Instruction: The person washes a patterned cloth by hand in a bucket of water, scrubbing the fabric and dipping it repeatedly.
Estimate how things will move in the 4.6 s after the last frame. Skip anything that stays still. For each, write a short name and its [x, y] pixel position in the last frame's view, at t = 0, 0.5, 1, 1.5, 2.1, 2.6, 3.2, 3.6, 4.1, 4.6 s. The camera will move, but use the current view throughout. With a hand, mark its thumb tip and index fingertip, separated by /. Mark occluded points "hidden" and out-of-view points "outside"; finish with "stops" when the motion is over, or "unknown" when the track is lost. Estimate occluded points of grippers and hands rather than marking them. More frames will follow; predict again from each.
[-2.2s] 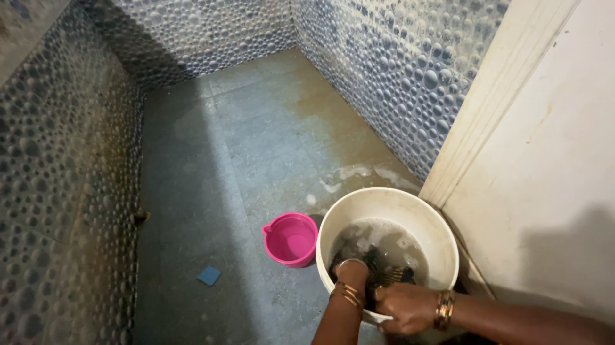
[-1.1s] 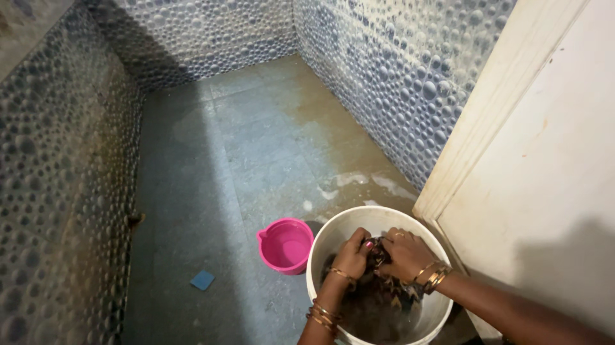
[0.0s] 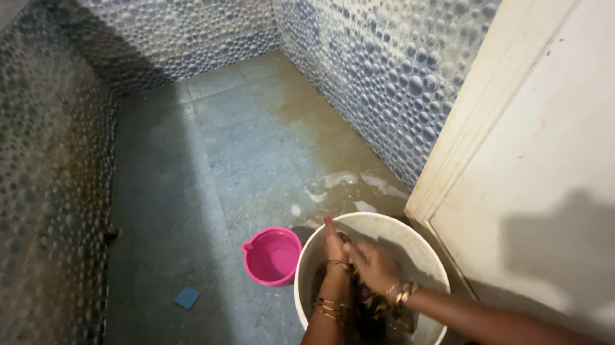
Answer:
dark patterned cloth: [370, 292] [364, 306] [379, 294] [377, 272] [383, 283] [385, 274] [393, 267] [386, 269] [394, 260] [383, 261]
left hand: [324, 215]/[337, 237] [336, 223]/[350, 236] [343, 226]/[360, 239] [361, 219]/[362, 224] [346, 218]/[350, 223] [343, 217]/[350, 220] [379, 238]/[360, 242] [368, 227]/[354, 233] [381, 257]/[370, 248] [352, 222]/[350, 213]
right hand: [351, 250]/[358, 258] [346, 257]/[353, 262] [364, 227]/[369, 229] [376, 217]/[376, 220] [372, 249]/[366, 229] [380, 233]/[378, 235] [391, 215]/[397, 221] [377, 240]/[374, 227] [389, 216]/[384, 218] [377, 209]/[379, 205]

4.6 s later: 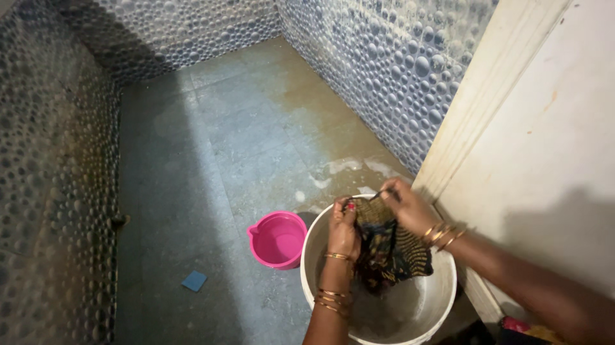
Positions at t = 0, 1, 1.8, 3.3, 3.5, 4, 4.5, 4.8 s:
dark patterned cloth: [386, 244] [391, 263] [373, 253] [386, 244] [370, 237] [372, 228] [362, 276] [366, 285]
left hand: [355, 207]/[353, 198] [379, 210]/[386, 212] [340, 201]/[341, 200] [385, 222]/[375, 212] [362, 212]/[353, 210] [364, 216]/[364, 207] [333, 211]/[343, 218] [349, 218]/[346, 218]
right hand: [380, 192]/[382, 189] [375, 200]/[380, 200] [377, 220]/[380, 218] [381, 216]/[378, 201] [386, 240]/[393, 221] [391, 180]/[390, 176] [353, 235]/[360, 227] [367, 266]/[367, 253]

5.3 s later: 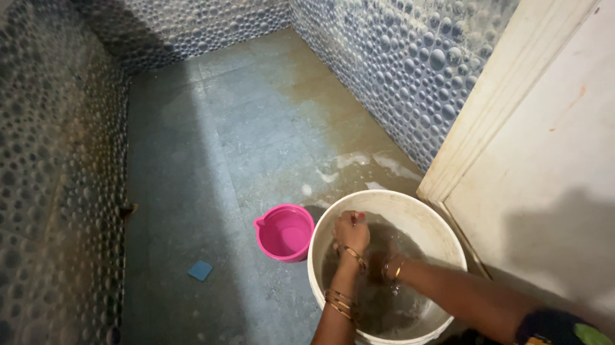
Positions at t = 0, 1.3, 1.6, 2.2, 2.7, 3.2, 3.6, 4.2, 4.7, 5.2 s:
dark patterned cloth: [373, 268] [392, 252] [375, 248] [393, 248] [369, 240] [373, 234] [380, 227] [382, 262] [376, 260] [372, 264]
left hand: [360, 216]/[357, 217] [391, 220]/[391, 220] [352, 199]/[352, 198] [391, 215]/[385, 209] [327, 202]/[334, 199] [341, 200]/[338, 192] [343, 200]/[343, 195] [348, 205]/[360, 214] [350, 205]/[351, 212] [351, 203]/[352, 212]
right hand: [369, 278]/[373, 271] [395, 241]/[386, 220] [402, 257]/[386, 231] [385, 216]/[382, 203] [407, 260]/[402, 241] [391, 216]/[385, 197] [389, 203]/[392, 189] [376, 299]/[365, 268] [370, 256]/[370, 230] [373, 285]/[373, 264]

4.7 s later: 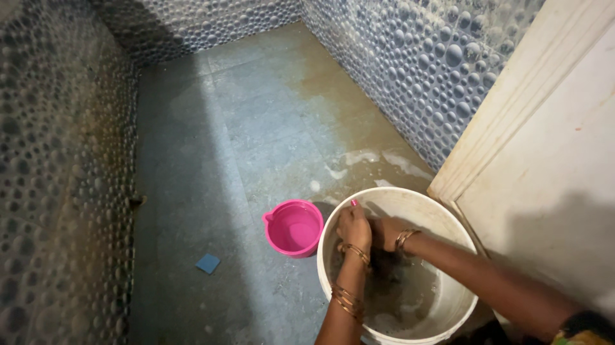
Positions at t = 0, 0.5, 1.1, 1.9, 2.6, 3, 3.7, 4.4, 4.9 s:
dark patterned cloth: [381, 259] [376, 263] [393, 222] [386, 236] [383, 286] [385, 271] [402, 275] [433, 180] [383, 227]
left hand: [355, 203]/[355, 210] [357, 202]/[357, 210] [359, 202]/[371, 201] [375, 219]/[366, 221] [375, 259]/[368, 254] [372, 255]/[365, 247] [395, 290]/[391, 264] [407, 234]/[401, 219] [365, 201]/[357, 185]
right hand: [375, 255]/[374, 228] [376, 284]/[376, 263] [382, 201]/[381, 175] [370, 227]/[365, 206] [398, 282]/[393, 279] [390, 260]/[380, 252] [401, 267]/[393, 252] [468, 127]/[465, 107] [396, 220]/[398, 205]

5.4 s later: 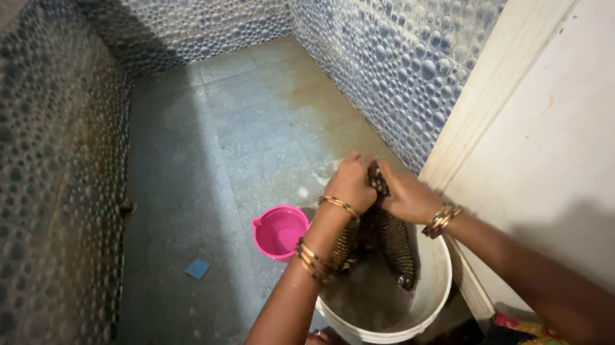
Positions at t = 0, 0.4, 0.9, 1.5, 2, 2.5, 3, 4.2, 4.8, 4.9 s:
dark patterned cloth: [377, 225] [373, 250] [361, 266] [364, 267] [369, 288] [370, 279] [384, 251] [372, 268] [382, 220] [382, 214]
left hand: [372, 181]/[374, 164] [360, 228]/[358, 213] [356, 262]/[354, 260] [359, 251]/[359, 252] [366, 287]/[363, 282] [356, 249]/[356, 248] [346, 247]/[345, 245] [363, 228]/[369, 215] [375, 216]/[376, 208] [372, 212]/[373, 204]
right hand: [381, 198]/[375, 165] [381, 231]/[377, 225] [384, 277]/[386, 277] [381, 271]/[381, 266] [384, 288]/[383, 288] [374, 259]/[375, 258] [378, 223]/[376, 214] [355, 254]/[360, 240] [390, 183]/[391, 182] [400, 172]/[398, 171]

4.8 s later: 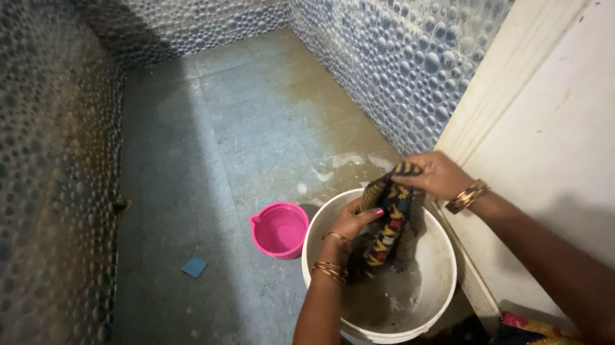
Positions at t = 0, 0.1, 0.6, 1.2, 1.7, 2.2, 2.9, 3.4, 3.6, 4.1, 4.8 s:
dark patterned cloth: [388, 218] [388, 211] [383, 235] [398, 211] [405, 214] [407, 231] [365, 256] [370, 270] [382, 251] [361, 277] [384, 222]
left hand: [381, 214]/[380, 205] [376, 209]/[377, 200] [376, 212]/[379, 205] [381, 224]/[382, 222] [354, 193]/[355, 190] [379, 213]/[376, 206] [361, 196]/[370, 196] [374, 208]/[375, 205] [366, 204]/[363, 209] [362, 203]/[361, 214] [365, 201]/[384, 196]
right hand: [398, 180]/[398, 178] [409, 168]/[406, 167] [384, 223]/[379, 178] [412, 170]/[422, 158] [431, 141]/[428, 136] [395, 209]/[395, 194] [377, 269]/[367, 251] [380, 285]/[378, 271] [367, 245]/[380, 236] [365, 292]/[369, 283] [386, 193]/[381, 188]

